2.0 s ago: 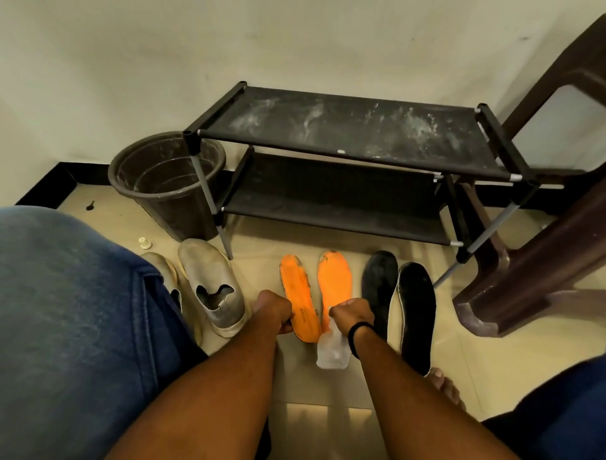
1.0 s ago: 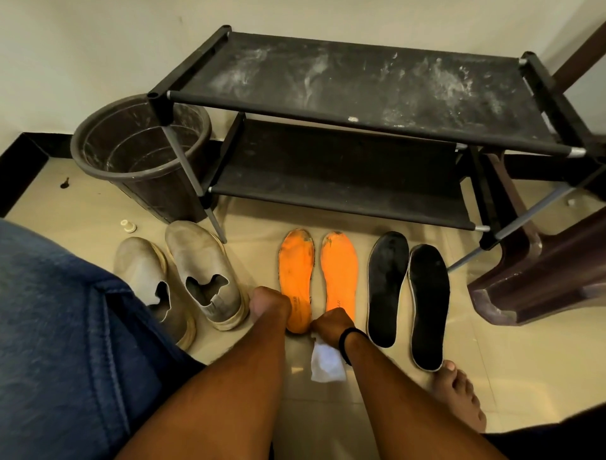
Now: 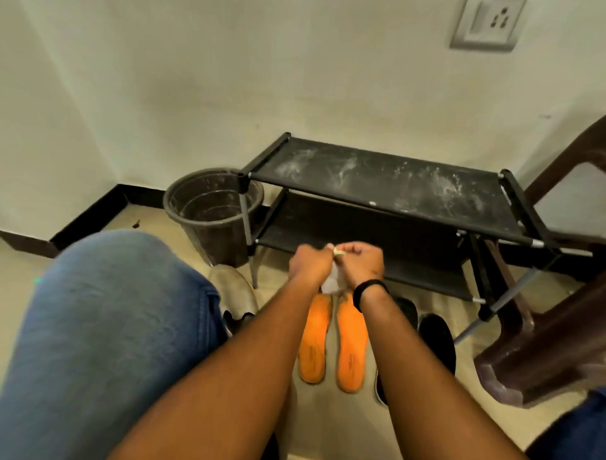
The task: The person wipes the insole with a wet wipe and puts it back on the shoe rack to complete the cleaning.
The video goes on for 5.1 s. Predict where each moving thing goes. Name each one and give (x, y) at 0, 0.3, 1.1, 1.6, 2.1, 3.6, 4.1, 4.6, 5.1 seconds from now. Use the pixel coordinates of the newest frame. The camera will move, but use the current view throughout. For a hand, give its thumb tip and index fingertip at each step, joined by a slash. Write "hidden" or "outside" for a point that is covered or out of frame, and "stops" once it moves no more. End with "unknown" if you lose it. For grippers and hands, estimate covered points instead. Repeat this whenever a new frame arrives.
white wet wipe: (333, 275) (265, 150) (221, 212) (221, 212) hidden hidden hidden hidden hidden
orange insole: (314, 338) (314, 338) (314, 338) (314, 338) (314, 338) (315, 323) (326, 312) (318, 249) (331, 71)
orange insole: (351, 343) (351, 343) (351, 343) (351, 343) (351, 343) (352, 333) (356, 318) (367, 262) (384, 78)
left hand: (330, 244)/(316, 255) (258, 126)/(252, 129) (201, 178)/(196, 184) (236, 142)/(237, 147) (360, 152)/(362, 164) (324, 353)/(299, 336) (324, 312)/(320, 308) (306, 223)/(307, 230) (311, 35)/(304, 34)
right hand: (326, 249)/(330, 253) (264, 142)/(258, 130) (221, 162)/(219, 158) (243, 131)/(238, 126) (375, 151)/(369, 150) (353, 358)/(365, 353) (373, 323)/(370, 321) (384, 223)/(389, 228) outside

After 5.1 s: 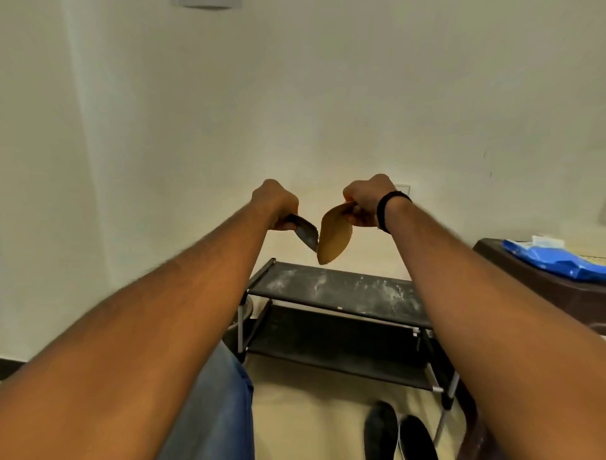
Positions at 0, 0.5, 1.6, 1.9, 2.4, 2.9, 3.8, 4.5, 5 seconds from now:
orange insole: (305, 231) (297, 264) (293, 281) stops
orange insole: (334, 233) (330, 270) (322, 284) stops
black insole: (381, 431) (381, 431) (381, 431) (381, 431) (381, 431) (381, 431) (381, 450) (376, 425) (367, 373)
black insole: (417, 439) (417, 439) (417, 439) (417, 439) (417, 439) (417, 439) outside (411, 438) (412, 373)
left hand: (294, 217)/(290, 216) (280, 276)/(283, 274) (276, 287)/(276, 285) (278, 286)/(273, 283) (350, 277)/(350, 288) (400, 359)/(401, 373) outside/(363, 453) (375, 426)/(362, 420) (360, 354)/(353, 349)
right hand: (348, 202)/(348, 202) (349, 272)/(335, 262) (330, 297)/(325, 293) (331, 296)/(327, 291) (358, 279)/(355, 275) (408, 362)/(405, 358) outside (428, 437)/(434, 432) (423, 360)/(423, 360)

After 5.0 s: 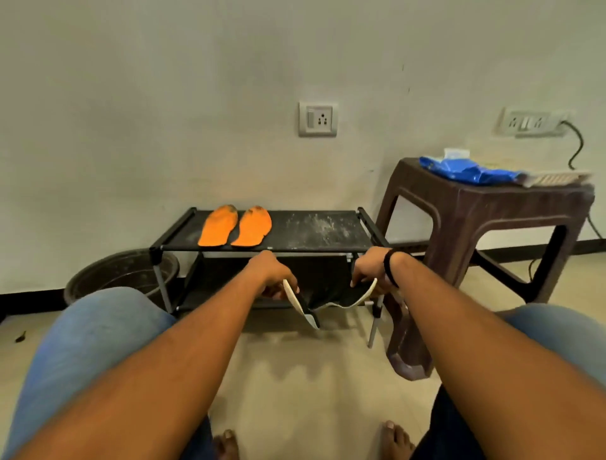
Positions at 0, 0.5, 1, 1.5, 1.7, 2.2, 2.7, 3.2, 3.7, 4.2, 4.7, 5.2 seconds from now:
black insole: (301, 304) (298, 208) (306, 217) (306, 227) (306, 227) (305, 226) (305, 226) (306, 225) (300, 225) stops
black insole: (343, 295) (348, 211) (341, 215) (337, 224) (336, 227) (336, 228) (337, 228) (337, 227) (333, 222) stops
grey slip-on shoe: hidden hidden hidden hidden hidden hidden hidden hidden hidden (117, 418) (105, 413) (104, 415)
left hand: (293, 289)/(286, 285) (284, 196)/(279, 194) (288, 224)/(289, 222) (291, 234)/(290, 232) (293, 238)/(289, 233) (293, 237)/(289, 231) (295, 236)/(292, 233) (299, 231)/(291, 233) (270, 213)/(267, 220) (152, 306)/(143, 316) (138, 419)/(123, 419) outside/(118, 433)
right hand: (353, 281)/(353, 281) (362, 205)/(365, 201) (355, 218)/(356, 215) (351, 227)/(351, 223) (349, 230)/(352, 226) (345, 228)/(350, 231) (350, 226)/(353, 227) (348, 222)/(351, 226) (284, 195)/(285, 199) (160, 288)/(164, 290) (163, 396)/(171, 390) (175, 425)/(152, 391)

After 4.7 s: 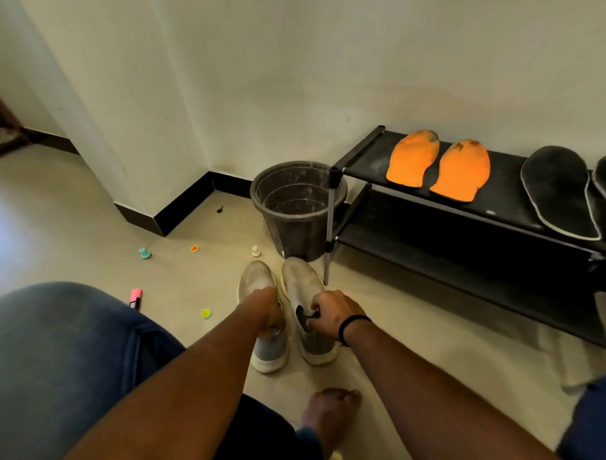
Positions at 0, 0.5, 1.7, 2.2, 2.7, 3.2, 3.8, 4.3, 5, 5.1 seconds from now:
grey slip-on shoe: (262, 313) (261, 308) (415, 293) (474, 286) (462, 244) (448, 242) (449, 241) (443, 253) stops
grey slip-on shoe: (308, 309) (306, 303) (534, 328) (565, 318) (545, 267) (521, 260) (526, 260) (506, 295) hidden hidden
left hand: (284, 327)/(273, 319) (273, 359)/(267, 323) (437, 285)/(434, 272) (486, 263)/(485, 258) (477, 253)/(478, 255) (459, 253)/(461, 250) (475, 249)/(476, 247) (462, 221)/(460, 228) (198, 280)/(188, 277) (177, 299)/(172, 296)
right hand: (308, 321)/(315, 317) (310, 346)/(297, 305) (499, 287)/(511, 279) (556, 293)/(550, 292) (530, 269)/(521, 270) (511, 265)/(509, 267) (511, 265)/(507, 260) (481, 217)/(483, 215) (227, 258)/(237, 249) (225, 277)/(233, 268)

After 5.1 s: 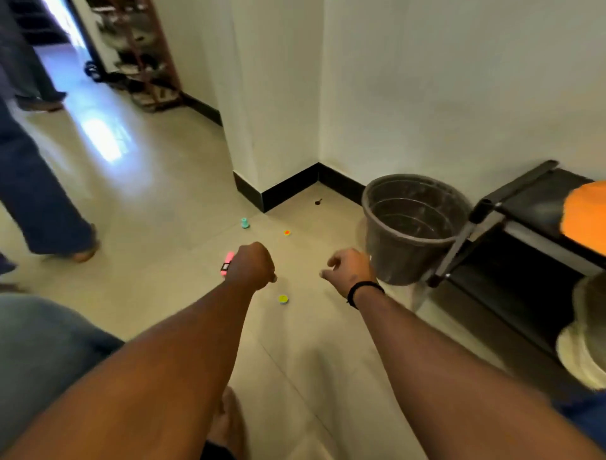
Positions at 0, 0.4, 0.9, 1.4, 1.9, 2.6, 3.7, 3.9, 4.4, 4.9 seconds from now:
small yellow-green toy piece: (283, 300) (283, 300) (289, 290) (310, 262) (453, 39) hidden hidden hidden hidden hidden
small white toy piece: hidden (341, 252) (335, 255) (330, 257) (511, 40) hidden hidden hidden hidden hidden
left hand: (269, 280)/(265, 275) (288, 297)/(271, 282) (288, 294)/(288, 290) (312, 267)/(308, 260) (453, 51)/(450, 57) unknown
right hand: (317, 276)/(326, 270) (308, 294)/(309, 283) (346, 266)/(338, 259) (338, 250)/(335, 248) (509, 31)/(503, 49) unknown

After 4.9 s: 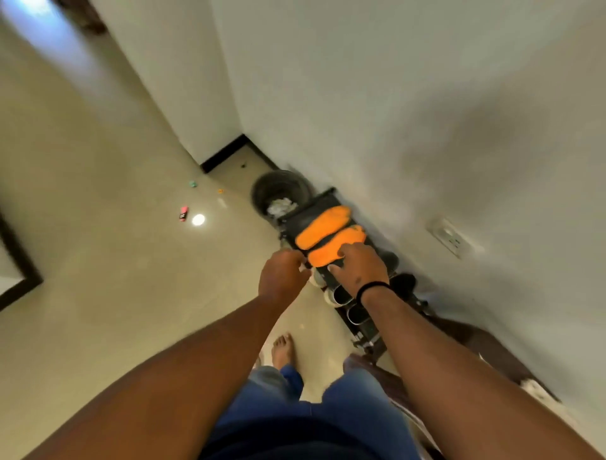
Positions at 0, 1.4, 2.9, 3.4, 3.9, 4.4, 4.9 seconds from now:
small teal toy piece: (193, 184) (193, 184) (137, 100) (292, 123) (444, 283) (500, 414) outside
small orange-yellow toy piece: (222, 191) (222, 191) (172, 91) (348, 137) (478, 339) outside outside
left hand: (308, 272)/(304, 262) (194, 188)/(188, 188) (146, 105)/(145, 103) (294, 129)/(290, 128) (449, 298)/(436, 287) (498, 418)/(504, 413) outside
right hand: (329, 266)/(339, 257) (200, 180)/(204, 175) (176, 89)/(179, 88) (348, 137)/(354, 138) (489, 343)/(487, 347) outside outside

